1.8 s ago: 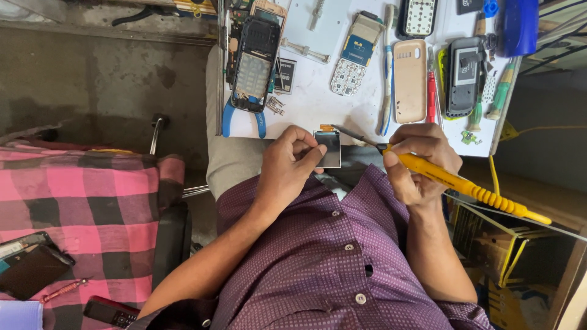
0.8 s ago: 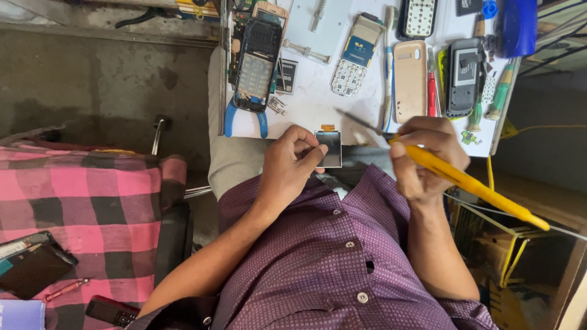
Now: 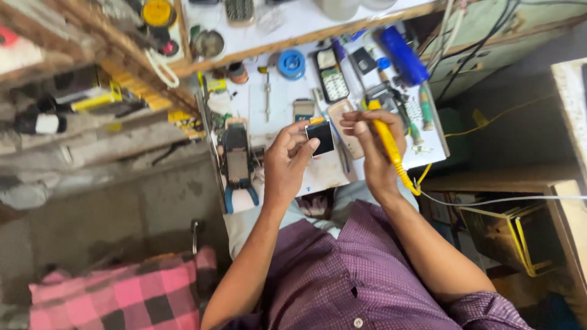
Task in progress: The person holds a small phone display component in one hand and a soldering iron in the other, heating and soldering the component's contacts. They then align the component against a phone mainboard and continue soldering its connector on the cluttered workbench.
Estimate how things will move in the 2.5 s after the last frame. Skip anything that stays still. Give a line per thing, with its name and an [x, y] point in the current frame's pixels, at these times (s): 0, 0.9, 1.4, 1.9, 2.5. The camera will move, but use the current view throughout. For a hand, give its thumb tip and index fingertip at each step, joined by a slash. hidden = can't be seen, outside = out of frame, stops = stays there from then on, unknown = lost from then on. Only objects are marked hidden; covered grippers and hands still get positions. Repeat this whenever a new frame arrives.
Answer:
small phone display with orange flex connector: [320, 138] [338, 138] [337, 142] [315, 168] [283, 172]
yellow soldering iron: [383, 133] [382, 125] [379, 127] [373, 151] [409, 151]
left hand: [315, 142]/[308, 124] [333, 138]/[329, 116] [332, 145]/[333, 133] [310, 170]/[307, 174] [284, 178]/[281, 179]
right hand: [361, 128]/[368, 116] [350, 126]/[368, 107] [349, 129]/[365, 111] [359, 149]/[356, 138] [388, 146]/[395, 142]

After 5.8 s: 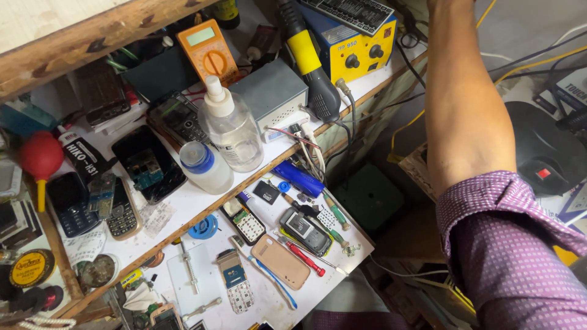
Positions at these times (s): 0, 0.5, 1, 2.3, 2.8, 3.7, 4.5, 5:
purple flux paste syringe: [244, 197] [244, 197] [244, 197] [254, 194] [275, 205] outside stops

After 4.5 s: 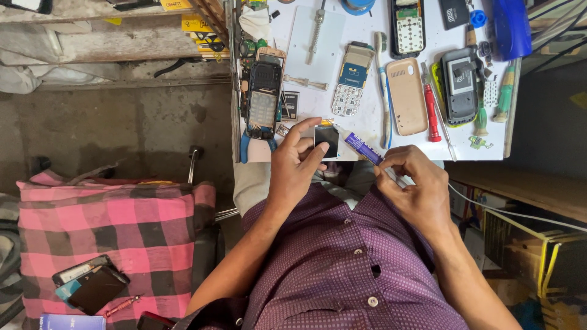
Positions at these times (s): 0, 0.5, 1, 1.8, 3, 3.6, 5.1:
small phone display with orange flex connector: [327, 142] [327, 142] [327, 141] [328, 143] [327, 143] [326, 143] [309, 139]
purple flux paste syringe: [364, 148] [365, 148] [367, 148] [369, 149] [368, 149] [478, 33] outside
left hand: [327, 146]/[319, 117] [326, 147]/[320, 118] [326, 145]/[320, 117] [328, 147]/[321, 119] [327, 148]/[319, 120] [325, 147]/[314, 116] [316, 128]/[320, 109]
right hand: [377, 170]/[386, 163] [380, 169]/[388, 162] [381, 169]/[390, 163] [385, 171]/[393, 165] [383, 171]/[393, 164] [482, 70]/[486, 66] unknown

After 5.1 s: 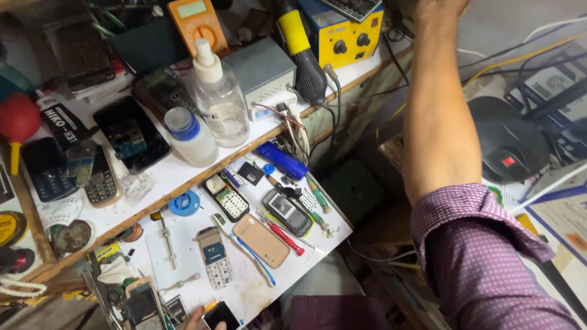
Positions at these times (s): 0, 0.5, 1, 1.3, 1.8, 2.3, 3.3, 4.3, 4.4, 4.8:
small phone display with orange flex connector: [221, 318] [223, 319] [226, 324] [227, 326] outside stops
yellow soldering iron: hidden hidden hidden hidden [317, 260] [307, 278] [286, 321] stops
left hand: [223, 301]/[214, 286] [223, 313]/[207, 299] [225, 329]/[215, 323] outside/[215, 322] outside/[216, 327] outside stops

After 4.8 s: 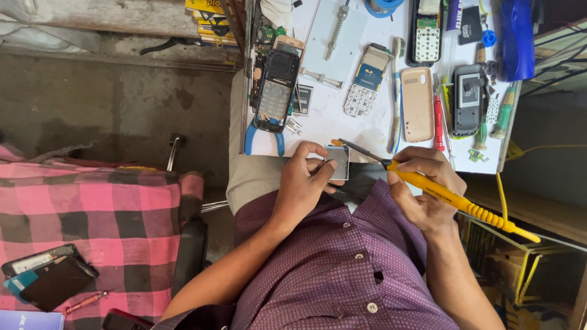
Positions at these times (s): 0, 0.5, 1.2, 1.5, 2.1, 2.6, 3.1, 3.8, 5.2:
yellow soldering iron: [431, 188] [430, 188] [429, 185] [429, 185] [425, 186] [424, 185] [447, 185] [435, 185] [435, 186]
right hand: [390, 171]/[406, 163] [389, 170]/[403, 163] [387, 169]/[402, 162] [388, 168]/[401, 161] [385, 169]/[397, 161] [383, 169]/[396, 161] [408, 169]/[426, 161] [396, 168]/[412, 161] [394, 168]/[411, 160]

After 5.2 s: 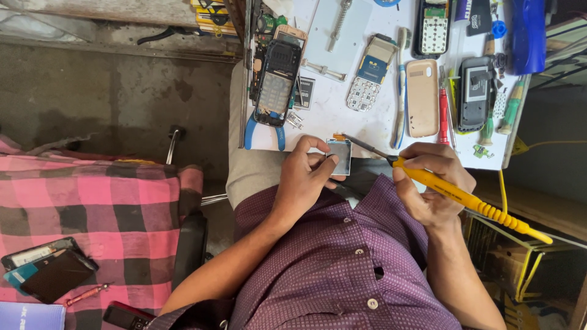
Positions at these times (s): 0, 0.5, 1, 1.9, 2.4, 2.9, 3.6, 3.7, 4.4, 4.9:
small phone display with orange flex connector: [338, 158] [338, 157] [337, 157] [347, 128] [352, 112] [360, 127] [364, 131] [364, 133] [361, 121] [361, 111]
yellow soldering iron: [437, 184] [434, 181] [435, 179] [509, 178] [515, 183] [464, 200] [455, 203] [454, 202] [484, 207] [484, 205]
left hand: [335, 158]/[328, 150] [335, 158]/[328, 150] [334, 157]/[327, 150] [345, 133]/[340, 102] [348, 116]/[341, 84] [358, 131]/[353, 99] [364, 135]/[359, 103] [362, 136]/[357, 104] [358, 126]/[353, 93] [357, 113]/[350, 81]
right hand: [396, 165]/[413, 158] [394, 164]/[410, 156] [396, 162]/[413, 155] [482, 162]/[504, 161] [490, 165]/[511, 166] [429, 174]/[452, 176] [423, 180]/[445, 182] [423, 177]/[445, 180] [453, 184]/[478, 188] [455, 181]/[479, 185]

